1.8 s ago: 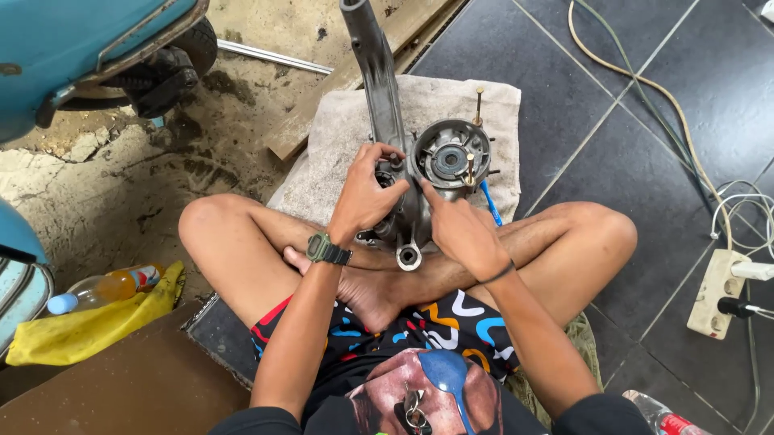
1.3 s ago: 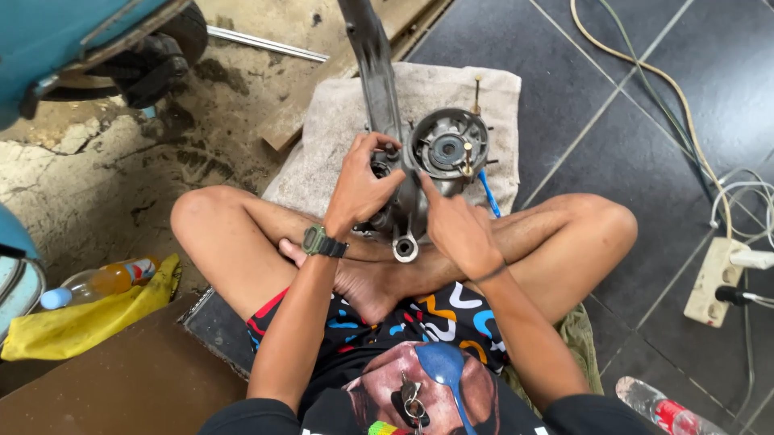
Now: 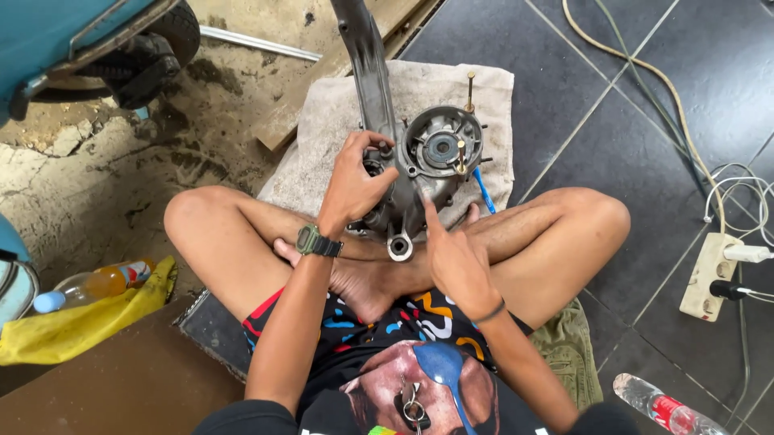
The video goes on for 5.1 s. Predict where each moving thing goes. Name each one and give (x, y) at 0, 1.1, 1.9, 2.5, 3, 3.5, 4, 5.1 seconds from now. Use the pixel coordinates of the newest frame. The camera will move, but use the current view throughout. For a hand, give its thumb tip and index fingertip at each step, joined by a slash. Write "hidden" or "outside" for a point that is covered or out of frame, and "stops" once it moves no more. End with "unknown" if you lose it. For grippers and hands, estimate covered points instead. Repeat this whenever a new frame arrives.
metal file with red handle: (429, 203) (423, 180) (431, 202) (437, 218) (433, 239) (443, 187) (425, 187) (423, 188)
left hand: (394, 172)/(394, 144) (389, 158)/(395, 141) (388, 160)/(395, 143) (365, 159)/(373, 132) (376, 156)/(370, 131) (382, 177)/(373, 136) (383, 179)/(380, 139) (385, 185)/(383, 145)
right hand: (432, 234)/(427, 201) (423, 209)/(416, 179) (422, 191)/(413, 167) (442, 235)/(435, 210) (449, 266)/(438, 233) (433, 195)/(436, 196) (424, 195)/(432, 179) (425, 195)/(430, 173)

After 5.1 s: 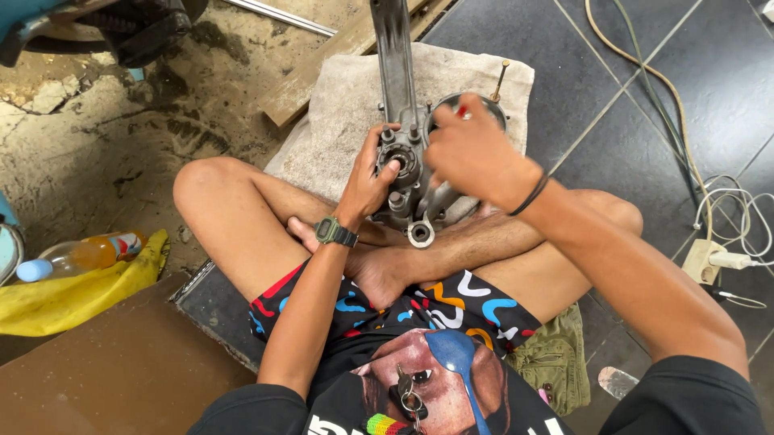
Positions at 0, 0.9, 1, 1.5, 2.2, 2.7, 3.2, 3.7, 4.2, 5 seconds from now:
metal file with red handle: (435, 174) (444, 165) (440, 167) (436, 165) (439, 174) (433, 179) (431, 175) (431, 175) (434, 178) (448, 189)
left hand: (399, 167)/(399, 126) (398, 166)/(399, 130) (397, 166)/(397, 130) (396, 169)/(397, 132) (398, 167)/(400, 132) (398, 165)/(400, 131) (398, 164)/(400, 130) (399, 165)/(400, 131) (402, 170)/(401, 133) (408, 193)/(404, 142)
right hand: (437, 181)/(444, 160) (441, 176)/(448, 155) (437, 173)/(443, 154) (436, 178)/(440, 152) (437, 187)/(439, 164) (432, 191)/(432, 165) (425, 194)/(431, 167) (428, 192)/(421, 172) (429, 204)/(425, 179) (429, 209)/(437, 193)

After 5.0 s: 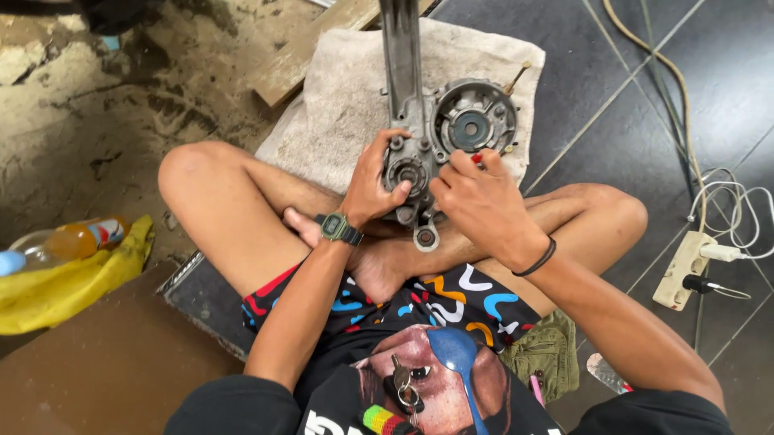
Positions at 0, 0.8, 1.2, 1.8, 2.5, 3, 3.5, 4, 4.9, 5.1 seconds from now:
metal file with red handle: (456, 185) (475, 178) (506, 192) (452, 218) (451, 205) (451, 196) (444, 182) (436, 161) (443, 176) (435, 165)
left hand: (414, 189)/(410, 133) (408, 180)/(406, 131) (403, 174)/(401, 126) (396, 166)/(398, 121) (396, 155)/(396, 103) (419, 141)/(418, 112) (419, 143)/(421, 122) (417, 150)/(417, 126) stops
right hand: (435, 205)/(444, 189) (466, 186)/(470, 168) (486, 190)/(493, 183) (453, 252)/(454, 217) (452, 234)/(454, 198) (456, 230)/(451, 198) (449, 208)/(441, 182) (441, 186)/(432, 160) (447, 200)/(434, 174) (440, 191)/(429, 164)

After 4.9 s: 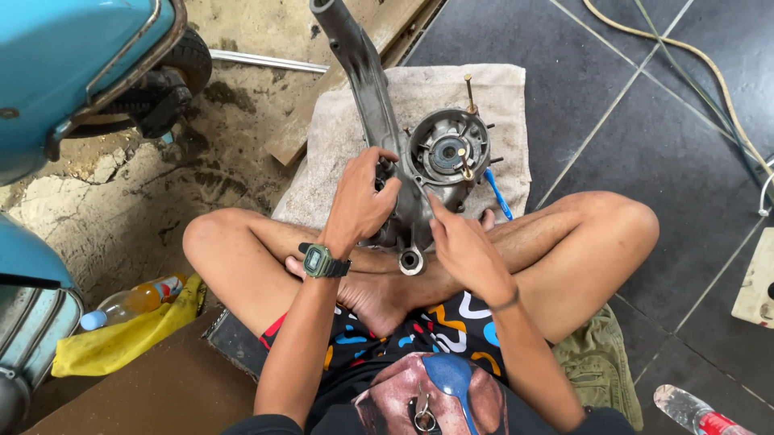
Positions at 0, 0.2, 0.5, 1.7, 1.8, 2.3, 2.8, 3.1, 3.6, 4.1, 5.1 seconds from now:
metal file with red handle: (431, 199) (423, 190) (432, 209) (419, 188) (421, 206) (419, 200) (411, 172) (418, 197) (413, 177) (409, 170) (425, 204)
left hand: (392, 182)/(396, 163) (391, 180)/(394, 160) (392, 179)/(396, 162) (382, 165)/(385, 155) (382, 165)/(384, 155) (380, 168)/(384, 154) (381, 166)/(387, 151) (378, 165)/(385, 148) (379, 166)/(385, 150) stops
right hand: (435, 222)/(424, 198) (429, 214)/(420, 188) (439, 235)/(427, 208) (425, 219)/(415, 184) (429, 238)/(415, 202) (424, 227)/(413, 190) (418, 206)/(407, 173) (420, 230)/(415, 192) (418, 206)/(408, 173) (416, 200)/(406, 167) (432, 231)/(422, 202)

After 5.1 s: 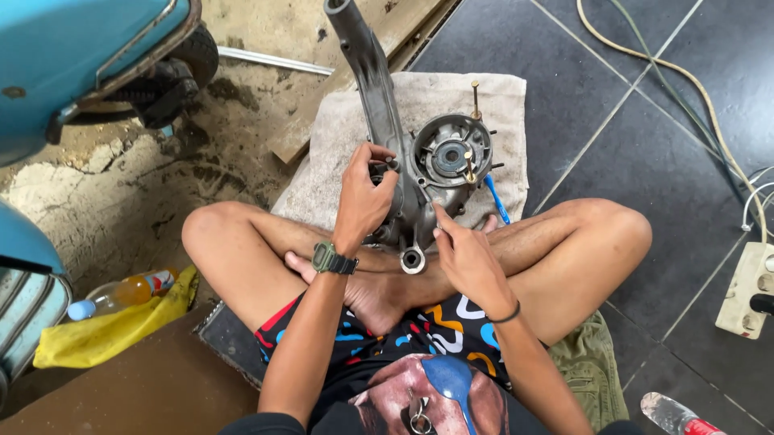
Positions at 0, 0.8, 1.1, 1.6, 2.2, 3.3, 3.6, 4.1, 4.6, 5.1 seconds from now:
metal file with red handle: (434, 207) (433, 201) (427, 185) (433, 197) (433, 200) (427, 189) (424, 187) (431, 196) (436, 207) (436, 207)
left hand: (389, 173)/(394, 156) (389, 173)/(394, 156) (391, 171)/(395, 156) (391, 173)/(395, 158) (391, 177)/(395, 162) (393, 192)/(399, 174) (394, 189)/(401, 163) (396, 189)/(405, 173) stops
right hand: (440, 233)/(430, 205) (444, 226)/(430, 203) (439, 212)/(429, 190) (443, 220)/(431, 197) (439, 221)/(430, 196) (435, 215)/(425, 188) (430, 210)/(424, 186) (437, 224)/(430, 193) (444, 236)/(434, 208) (442, 236)/(432, 204)

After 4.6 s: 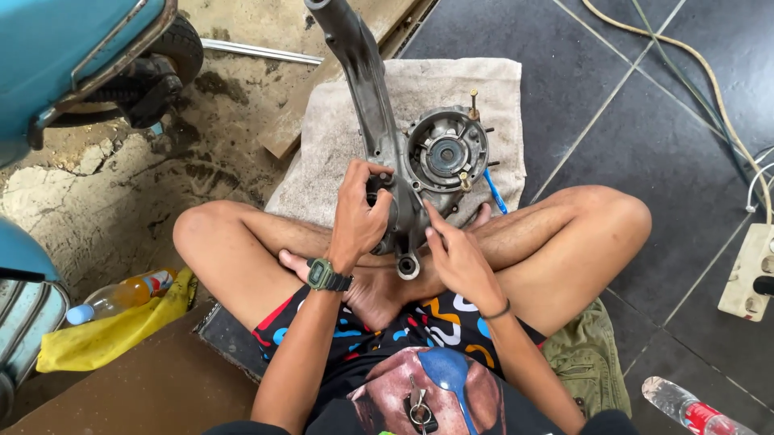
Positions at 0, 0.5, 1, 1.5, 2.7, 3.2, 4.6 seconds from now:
metal file with red handle: (424, 204) (423, 206) (417, 197) (411, 183) (414, 208) (409, 185) (414, 205)
right hand: (434, 234)/(422, 204) (431, 236)/(420, 202) (423, 224)/(416, 194) (417, 213)/(410, 176) (421, 242)/(409, 204) (414, 219)/(406, 184) (414, 241)/(413, 199)

